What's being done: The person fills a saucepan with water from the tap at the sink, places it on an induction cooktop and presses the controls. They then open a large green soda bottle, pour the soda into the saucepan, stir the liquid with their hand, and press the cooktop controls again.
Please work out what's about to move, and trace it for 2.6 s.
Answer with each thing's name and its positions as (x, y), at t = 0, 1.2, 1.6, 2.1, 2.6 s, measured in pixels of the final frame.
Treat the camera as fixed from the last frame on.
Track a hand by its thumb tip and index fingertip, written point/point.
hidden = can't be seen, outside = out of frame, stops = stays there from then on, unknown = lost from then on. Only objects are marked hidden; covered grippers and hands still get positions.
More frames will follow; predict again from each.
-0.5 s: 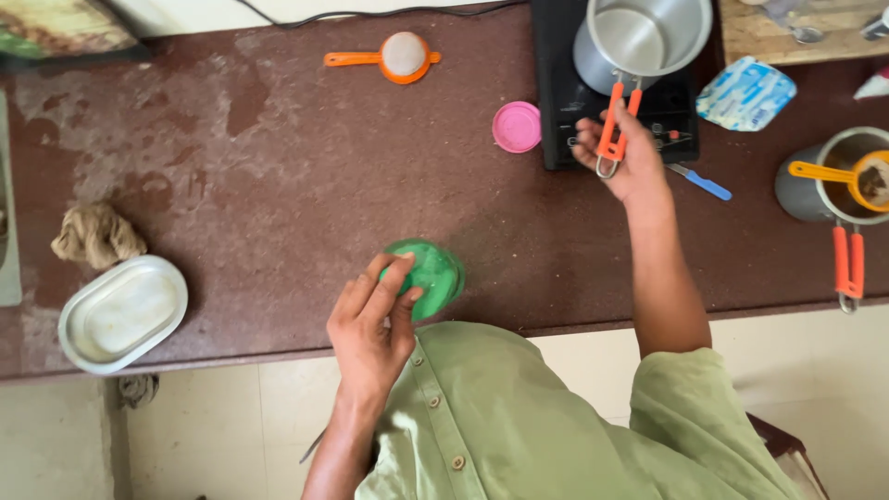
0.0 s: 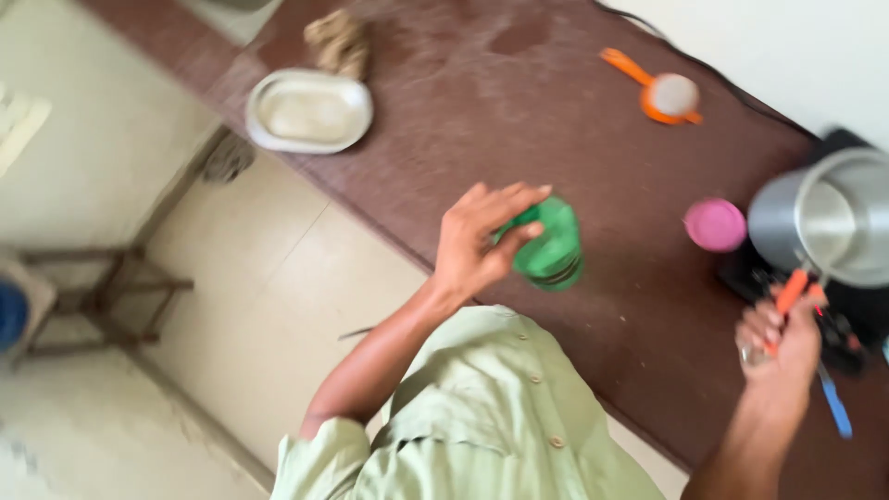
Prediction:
steel saucepan with orange handle: (825, 222) (562, 214) (560, 210) (568, 227) (584, 248)
green soda bottle: (546, 244) (414, 149) (423, 142) (427, 148) (420, 159)
green bottle cap: (529, 217) (414, 106) (427, 99) (443, 92) (503, 111)
left hand: (536, 230)/(539, 188) (439, 113)/(423, 101) (445, 106)/(432, 92) (452, 117)/(452, 61) (443, 195)/(429, 114)
right hand: (819, 299)/(776, 302) (545, 293)/(520, 296) (545, 289)/(521, 294) (548, 306)/(524, 307) (553, 323)/(528, 322)

